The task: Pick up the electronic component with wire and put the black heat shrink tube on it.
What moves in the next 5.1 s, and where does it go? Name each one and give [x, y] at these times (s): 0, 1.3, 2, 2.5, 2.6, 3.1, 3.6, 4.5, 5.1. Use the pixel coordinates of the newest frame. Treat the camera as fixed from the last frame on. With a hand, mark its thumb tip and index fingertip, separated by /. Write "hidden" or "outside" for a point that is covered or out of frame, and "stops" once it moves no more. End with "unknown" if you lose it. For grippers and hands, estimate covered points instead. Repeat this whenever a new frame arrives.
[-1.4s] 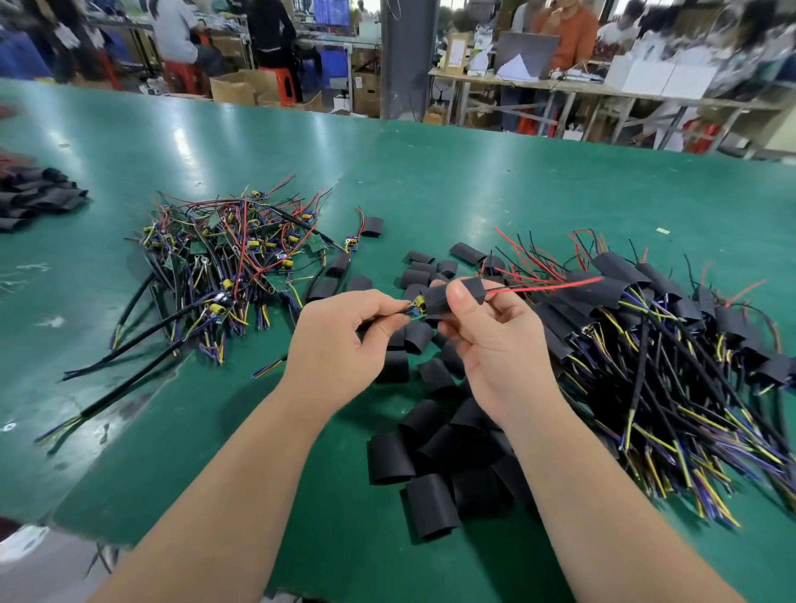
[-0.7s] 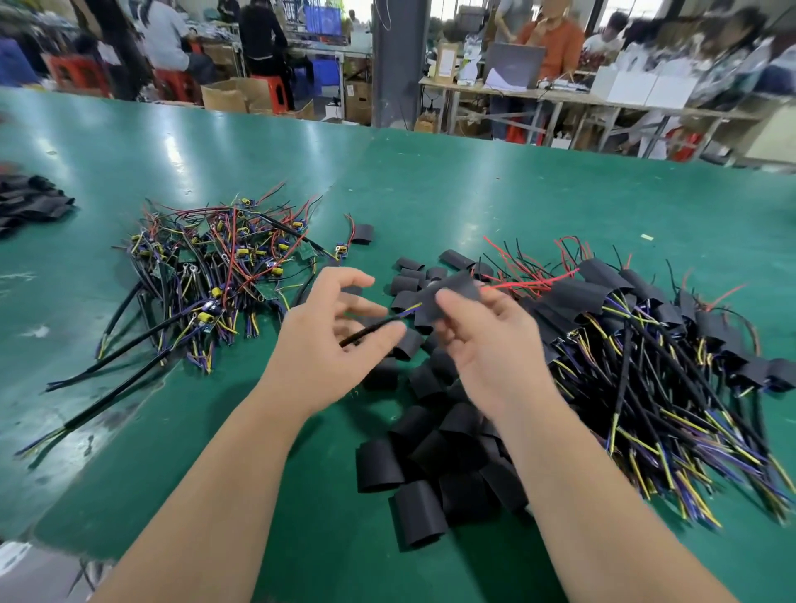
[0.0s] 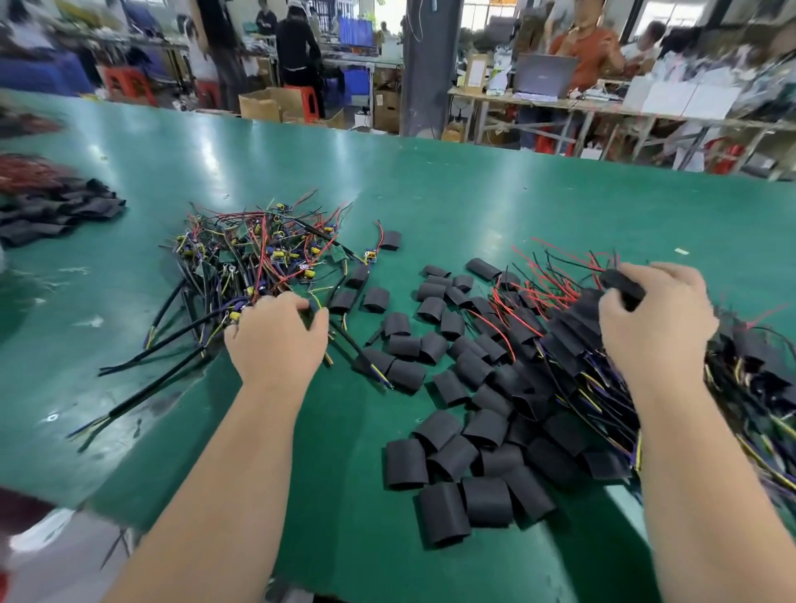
wired circuit board with black cable: [249, 296] [275, 292] [429, 332] [585, 270] [580, 273] [465, 303] [406, 293] [401, 296] [393, 290]
black heat shrink tube: hidden hidden hidden hidden hidden hidden hidden [512, 313] [556, 303]
wired circuit board with black cable: [233, 318] [233, 318] [262, 385] [274, 371] stops
left hand: [319, 304]/[303, 302] [277, 297]/[268, 285] [414, 351]/[419, 286] [306, 275]/[305, 240] [306, 255]/[313, 232] [435, 318]/[432, 310] [380, 304]/[382, 315] [383, 300]/[383, 305] [370, 290]/[368, 290]
right hand: [618, 295]/[615, 283] [538, 312]/[520, 301] [436, 332]/[429, 313] [600, 268]/[598, 253] [594, 272]/[590, 256] [476, 296]/[477, 278] [433, 297]/[434, 298] [489, 317]/[507, 315] [567, 298]/[572, 306]

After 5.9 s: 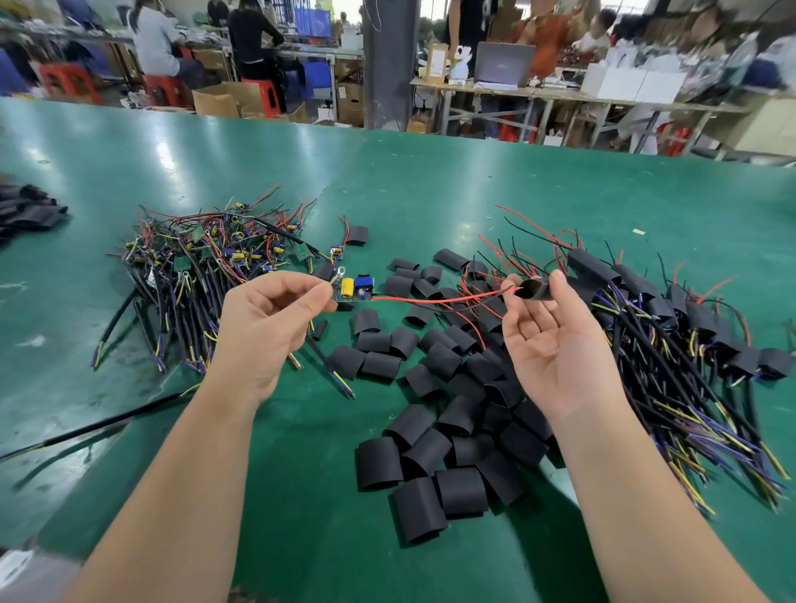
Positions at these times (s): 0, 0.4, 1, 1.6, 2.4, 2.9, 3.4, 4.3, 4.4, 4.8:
wired circuit board with black cable: [354, 288] [359, 292] [409, 309] [404, 308] [409, 312] [402, 308] [400, 309] [404, 328] [402, 329] [394, 330]
black heat shrink tube: [534, 288] [516, 287] [452, 303] [446, 307] [445, 310] [441, 305] [440, 306] [425, 321] [423, 323] [415, 323]
left hand: [323, 286]/[331, 288] [329, 289]/[336, 289] [384, 315]/[382, 317] [370, 305]/[376, 313] [387, 320]/[388, 303] [390, 320]/[379, 291] [381, 317]/[393, 314] [392, 338]/[395, 333] [388, 342]/[393, 335] [382, 345]/[384, 341]
right hand: [548, 276]/[540, 292] [536, 275]/[520, 286] [450, 308]/[454, 289] [439, 327]/[444, 291] [445, 315]/[435, 295] [446, 317]/[445, 269] [444, 323]/[442, 274] [439, 318]/[423, 305] [438, 317]/[420, 311] [432, 319]/[416, 307]

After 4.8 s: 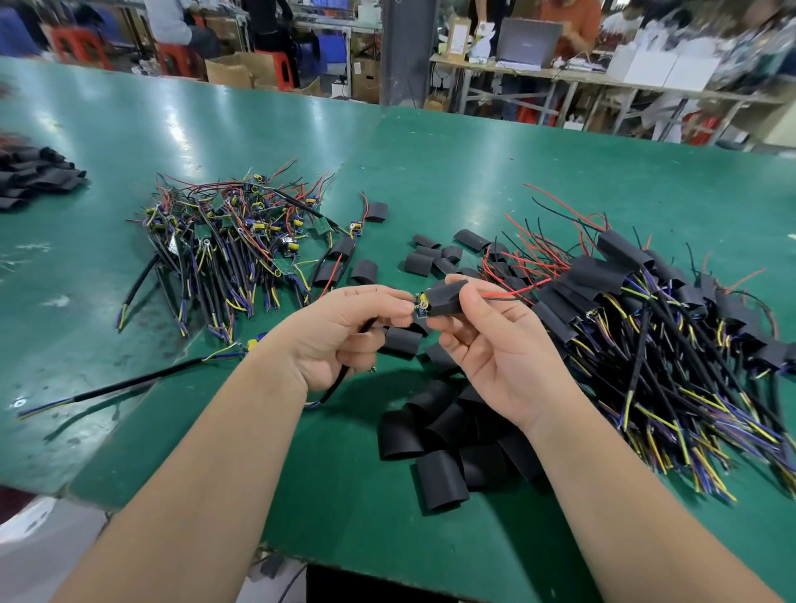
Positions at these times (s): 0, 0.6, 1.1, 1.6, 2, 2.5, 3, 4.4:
wired circuit board with black cable: [423, 303] [423, 298] [431, 301] [422, 292] [435, 290] [600, 191] hidden hidden
black heat shrink tube: [445, 297] [445, 294] [456, 302] [445, 292] [463, 284] [594, 180] hidden hidden
wired circuit board with black cable: [254, 344] [254, 344] [254, 344] [254, 344] [254, 344] [222, 346] [230, 351] [415, 310]
left hand: [409, 319]/[412, 314] [418, 303]/[412, 302] [424, 309]/[428, 295] [420, 296]/[424, 282] [421, 295]/[413, 287] [304, 290]/[295, 271] [308, 289]/[303, 296] [415, 326]/[418, 306]
right hand: [463, 294]/[447, 280] [463, 294]/[446, 270] [445, 323]/[449, 287] [465, 294]/[445, 260] [454, 288]/[461, 252] [580, 192]/[572, 158] [526, 304]/[518, 296] [488, 265]/[480, 267]

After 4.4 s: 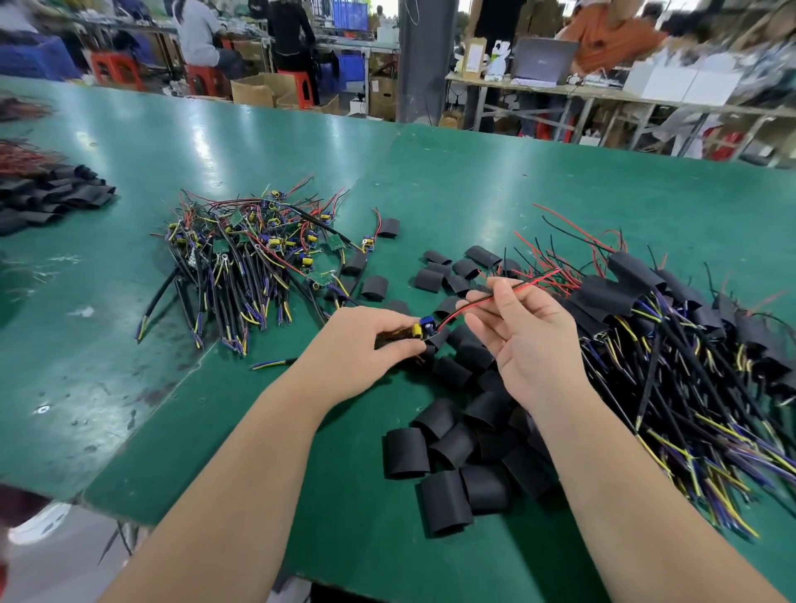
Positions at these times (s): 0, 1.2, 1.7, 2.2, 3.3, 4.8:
wired circuit board with black cable: [422, 328] [384, 283] [383, 272] [402, 300] [432, 315] [424, 325]
black heat shrink tube: [483, 257] [461, 268] [462, 224] [583, 252] [478, 306] [459, 325]
left hand: [423, 343]/[426, 322] [381, 299]/[379, 268] [375, 290]/[375, 256] [391, 316]/[408, 296] [414, 332]/[429, 307] [415, 331]/[403, 308]
right hand: [496, 283]/[489, 286] [465, 262]/[474, 258] [453, 234]/[462, 203] [583, 260]/[598, 231] [485, 318]/[490, 289] [458, 343]/[456, 302]

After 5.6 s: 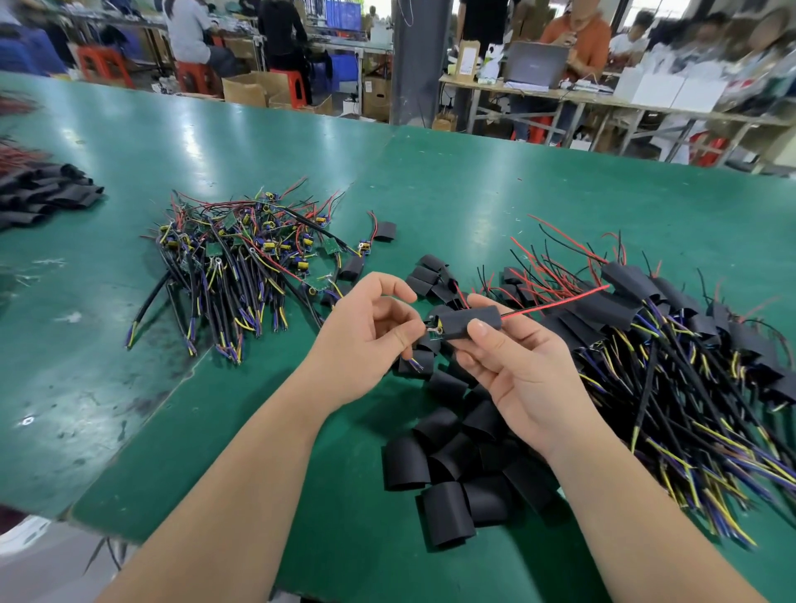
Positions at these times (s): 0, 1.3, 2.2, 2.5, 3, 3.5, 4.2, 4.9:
wired circuit board with black cable: [433, 327] [429, 326] [434, 331] [521, 290] hidden hidden hidden hidden
black heat shrink tube: [469, 322] [463, 330] [466, 332] [540, 263] [605, 261] [585, 276] stops
wired circuit board with black cable: [316, 285] [316, 285] [316, 285] [316, 285] [338, 320] [397, 257] [443, 315] [351, 275]
left hand: [415, 325]/[409, 305] [413, 321]/[374, 299] [426, 325]/[403, 297] [353, 293]/[363, 293] [365, 313]/[349, 326] [351, 289]/[366, 263] [408, 317]/[418, 315] [323, 288]/[335, 298]
right hand: [473, 332]/[464, 302] [451, 347]/[459, 316] [440, 347]/[458, 290] [527, 274]/[546, 285] [604, 291]/[596, 276] [494, 326]/[476, 317] [462, 311]/[454, 307] [417, 338]/[452, 324]

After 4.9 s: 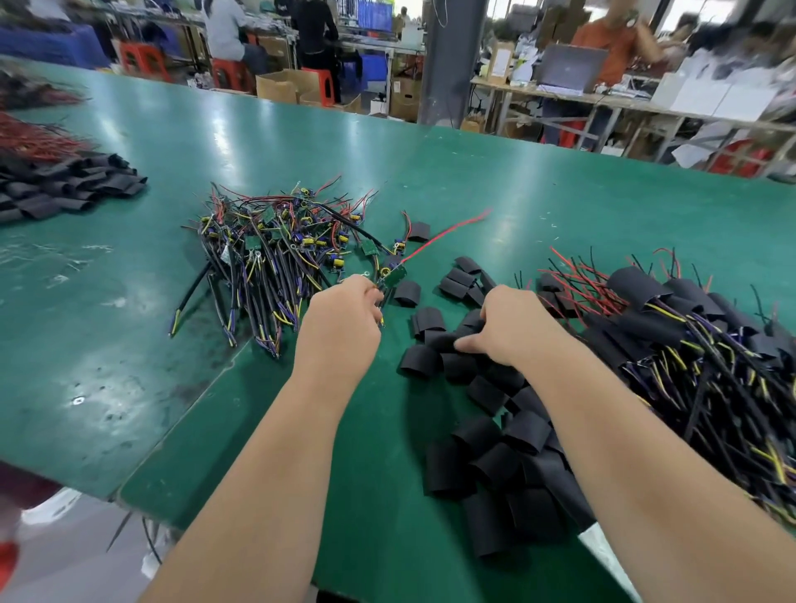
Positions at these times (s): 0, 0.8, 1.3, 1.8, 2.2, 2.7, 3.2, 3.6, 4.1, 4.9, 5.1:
wired circuit board with black cable: [391, 275] [366, 258] [379, 263] [392, 267] [414, 279] [427, 287] [434, 291] [445, 300] [480, 316] [521, 316] [508, 325]
black heat shrink tube: hidden hidden hidden hidden [540, 369] [568, 336] [629, 292] [613, 285] [586, 294] [541, 311] [521, 321]
left hand: [363, 286]/[373, 297] [338, 277]/[347, 286] [351, 277]/[360, 287] [361, 279]/[375, 291] [380, 288]/[392, 298] [389, 292]/[401, 307] [395, 296]/[408, 309] [406, 303]/[417, 317] [439, 316]/[446, 323] [474, 321]/[485, 316] [480, 327]/[490, 324]
right hand: [453, 342]/[492, 330] [387, 312]/[387, 290] [536, 371]/[553, 371] [535, 388]/[534, 378] [521, 370]/[533, 361] [534, 350]/[584, 367] [648, 296]/[634, 292] [649, 281]/[601, 270] [591, 286]/[605, 275] [557, 306]/[548, 317] [525, 324]/[517, 316]

